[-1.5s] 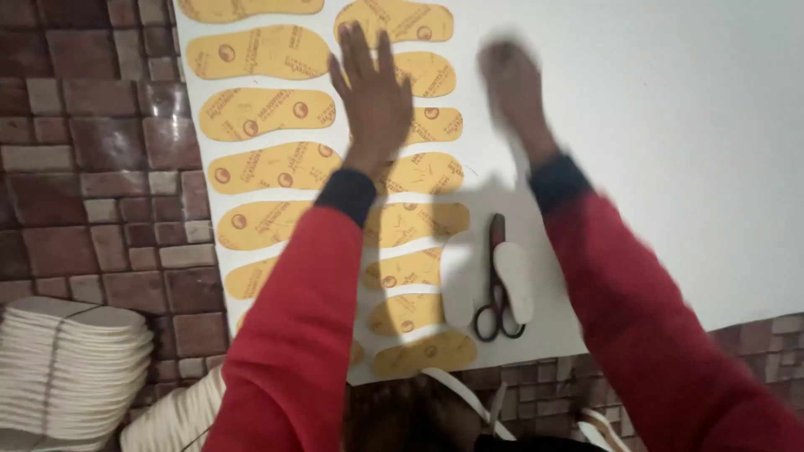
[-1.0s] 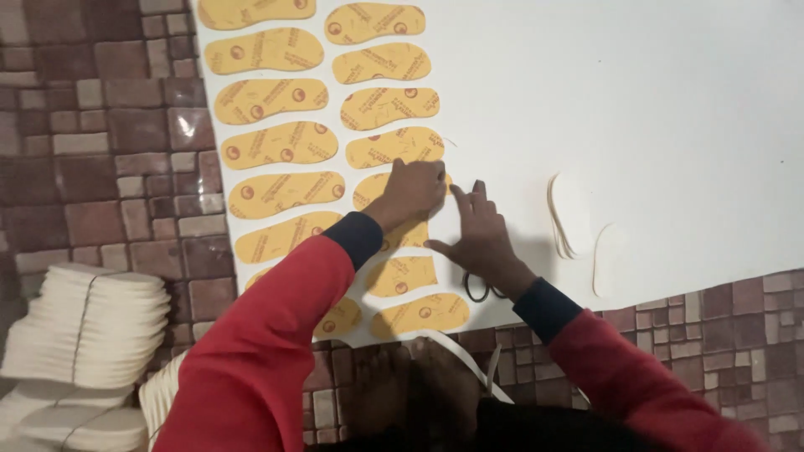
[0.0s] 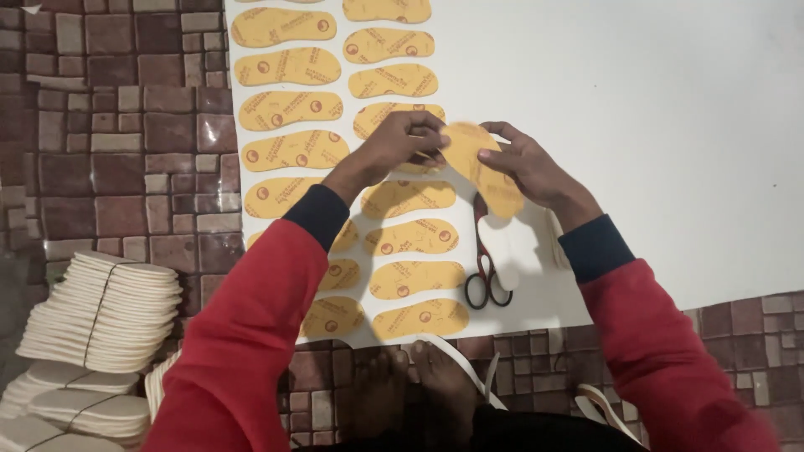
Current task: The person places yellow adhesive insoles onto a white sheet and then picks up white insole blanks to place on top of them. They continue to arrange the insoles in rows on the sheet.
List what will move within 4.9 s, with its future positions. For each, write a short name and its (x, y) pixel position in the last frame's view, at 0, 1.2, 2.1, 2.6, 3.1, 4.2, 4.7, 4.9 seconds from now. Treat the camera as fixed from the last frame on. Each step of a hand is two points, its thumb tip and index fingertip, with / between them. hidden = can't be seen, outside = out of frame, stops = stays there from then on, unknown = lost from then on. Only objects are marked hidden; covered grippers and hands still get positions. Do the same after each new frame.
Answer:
yellow and white insole: (481, 168) (390, 11) outside outside stops
left hand: (447, 142)/(448, 131) (350, 36)/(347, 20) outside outside stops
right hand: (483, 155)/(478, 131) (429, 18)/outside outside outside outside outside stops

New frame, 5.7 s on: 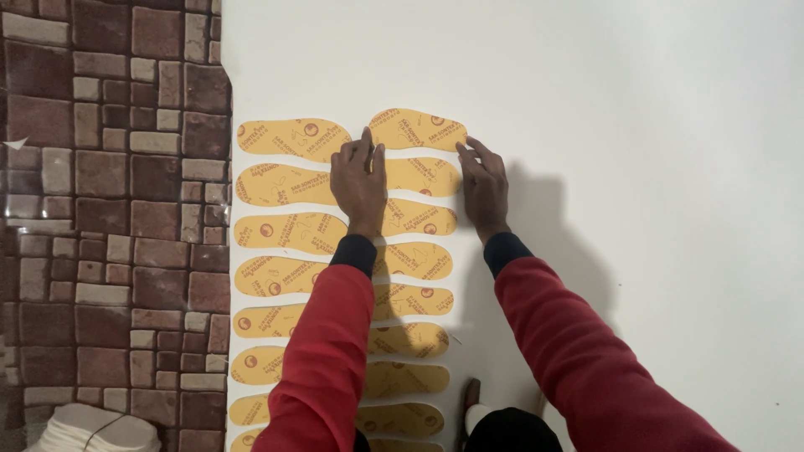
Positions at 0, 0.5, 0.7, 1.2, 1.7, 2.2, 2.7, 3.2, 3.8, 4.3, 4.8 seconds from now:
yellow and white insole: (477, 419) (477, 419) (477, 419) (477, 419) (477, 419) (477, 419) (477, 419) (483, 432) outside outside outside
red and black scissors: (470, 406) (470, 406) (470, 406) (470, 406) (470, 406) (470, 406) (470, 406) (470, 406) (470, 406) (460, 423) outside
left hand: (379, 147)/(368, 134) (378, 146)/(366, 131) (372, 147)/(366, 128) (382, 268)/(379, 236) (416, 325)/(423, 303) (413, 432)/(415, 405) outside/(450, 436) outside/(477, 431) outside/(463, 451) outside outside
right hand: (463, 157)/(457, 144) (467, 159)/(458, 144) (467, 158)/(459, 143) (466, 169)/(470, 175) (465, 312)/(465, 305) (468, 423)/(470, 409) outside/(498, 434) outside/(502, 445) outside outside/(487, 442) outside/(496, 445)

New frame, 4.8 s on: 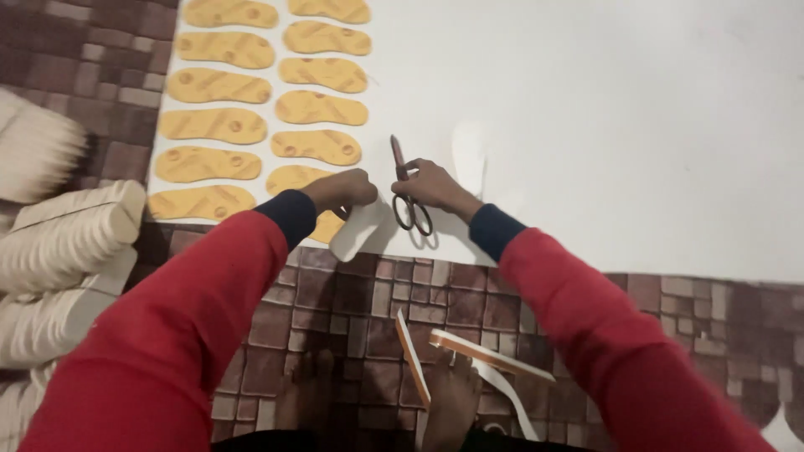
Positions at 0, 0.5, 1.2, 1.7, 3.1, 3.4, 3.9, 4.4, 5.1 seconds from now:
yellow and white insole: (359, 229) (385, 217) (336, 206) (303, 216) stops
red and black scissors: (406, 190) (534, 191) (533, 216) stops
small stack of insoles: (470, 156) (470, 156) (467, 161) (454, 157) (485, 189) stops
left hand: (375, 197)/(367, 195) (397, 193)/(395, 182) (346, 178)/(343, 160) (403, 143)/(386, 123) (366, 231)/(363, 219) (354, 231)/(360, 219) (358, 235)/(365, 226) stops
right hand: (386, 187)/(407, 168) (525, 191)/(553, 173) (440, 181)/(489, 140) (464, 171)/(445, 156) (441, 260)/(442, 221) (439, 263)/(441, 226) (445, 259)/(434, 235) stops

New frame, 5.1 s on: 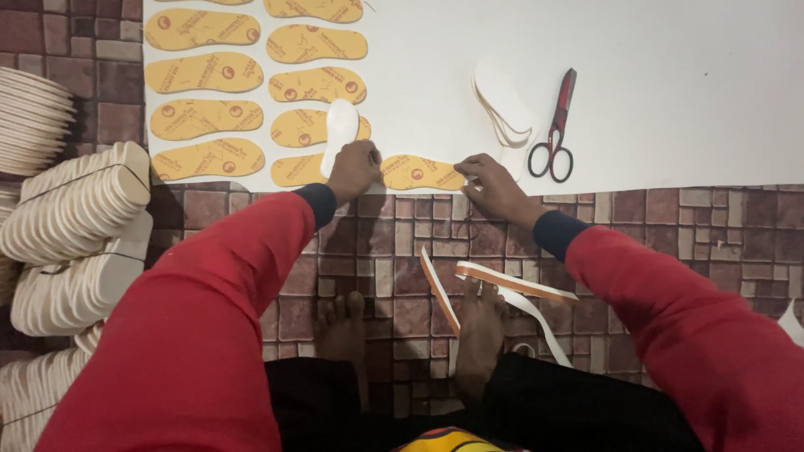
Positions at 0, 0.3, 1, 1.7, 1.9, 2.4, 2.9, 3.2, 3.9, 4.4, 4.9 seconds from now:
small stack of insoles: (502, 105) (502, 105) (497, 98) (472, 84) (510, 106) (526, 102) stops
yellow and white insole: hidden hidden hidden (420, 114) (410, 118) (428, 111) (426, 118) (423, 128) (425, 135) stops
left hand: (378, 174)/(379, 161) (346, 137)/(332, 127) (347, 124)/(334, 96) (428, 99)/(421, 82) (419, 112)/(411, 84) (421, 135)/(420, 80) (383, 134)/(389, 112) (382, 128)/(381, 112) (382, 135)/(382, 123) stops
right hand: (465, 186)/(454, 166) (468, 163)/(454, 144) (494, 130)/(518, 74) (459, 100)/(468, 78) (500, 114)/(533, 84) (450, 106)/(451, 90) (466, 132)/(457, 110) (462, 150)/(458, 121) (465, 153)/(461, 131) stops

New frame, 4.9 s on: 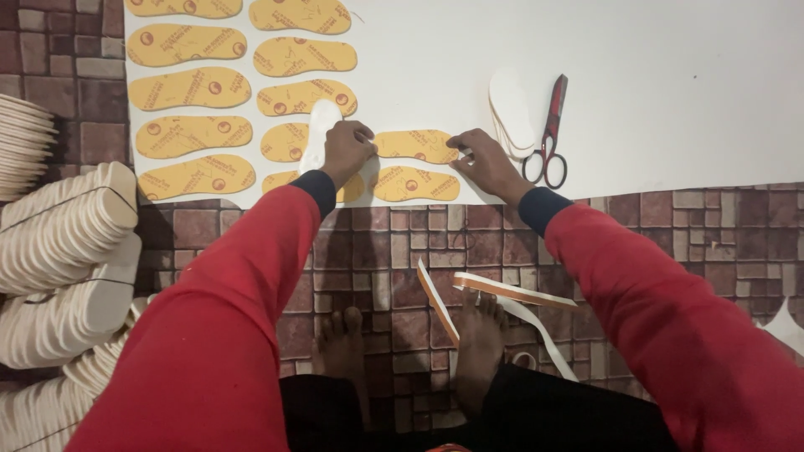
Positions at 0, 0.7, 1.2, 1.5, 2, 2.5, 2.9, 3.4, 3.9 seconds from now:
yellow and white insole: (319, 134) (319, 134) (319, 134) (319, 134) (319, 134) (319, 134) (319, 134) (334, 130) (394, 145)
left hand: (373, 150)/(372, 136) (373, 149)/(374, 136) (374, 148)/(373, 138) (371, 146)/(370, 135) (369, 146)/(374, 138) (372, 147)/(375, 136) (370, 140)/(372, 128) (341, 149)/(316, 104) (395, 110)/(398, 93)
right hand: (452, 164)/(450, 140) (452, 163)/(449, 139) (452, 162)/(450, 139) (451, 159)/(450, 135) (453, 164)/(452, 141) (454, 165)/(452, 142) (459, 161)/(451, 144) (463, 146)/(456, 124) (443, 128)/(443, 106)

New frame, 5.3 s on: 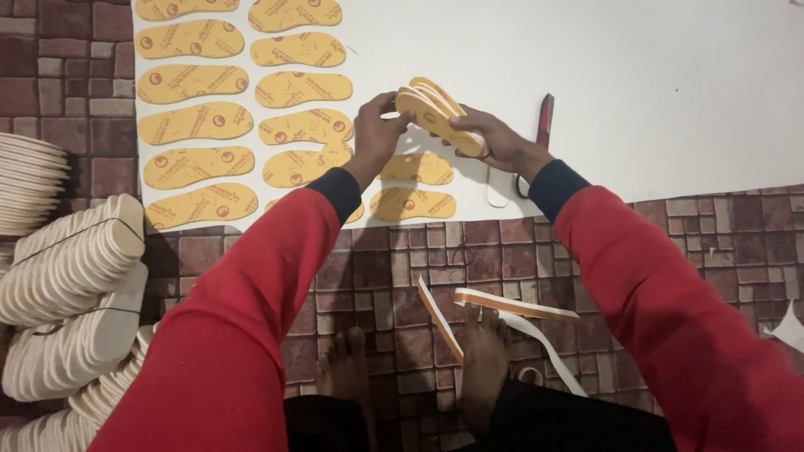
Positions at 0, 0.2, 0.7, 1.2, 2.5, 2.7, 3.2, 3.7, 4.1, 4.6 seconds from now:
small stack of insoles: (446, 113) (469, 102) (507, 127) stops
yellow and white insole: (437, 122) (438, 128) (423, 114) (414, 129) (409, 135) stops
left hand: (414, 111)/(400, 91) (407, 122)/(396, 114) (386, 117)/(378, 105) (369, 134)/(369, 123) (370, 142)/(365, 129) (371, 143)/(367, 131) (371, 142)/(366, 130) (370, 142)/(367, 130) (370, 141)/(366, 130) (325, 136)/(314, 118)
right hand: (448, 120)/(437, 104) (464, 115)/(470, 89) (462, 134)/(457, 105) (450, 143)/(453, 117) (443, 148)/(438, 128) (442, 148)/(438, 128) (443, 146)/(438, 126) (443, 147)/(439, 128) (444, 147)/(437, 127) (457, 141)/(441, 128)

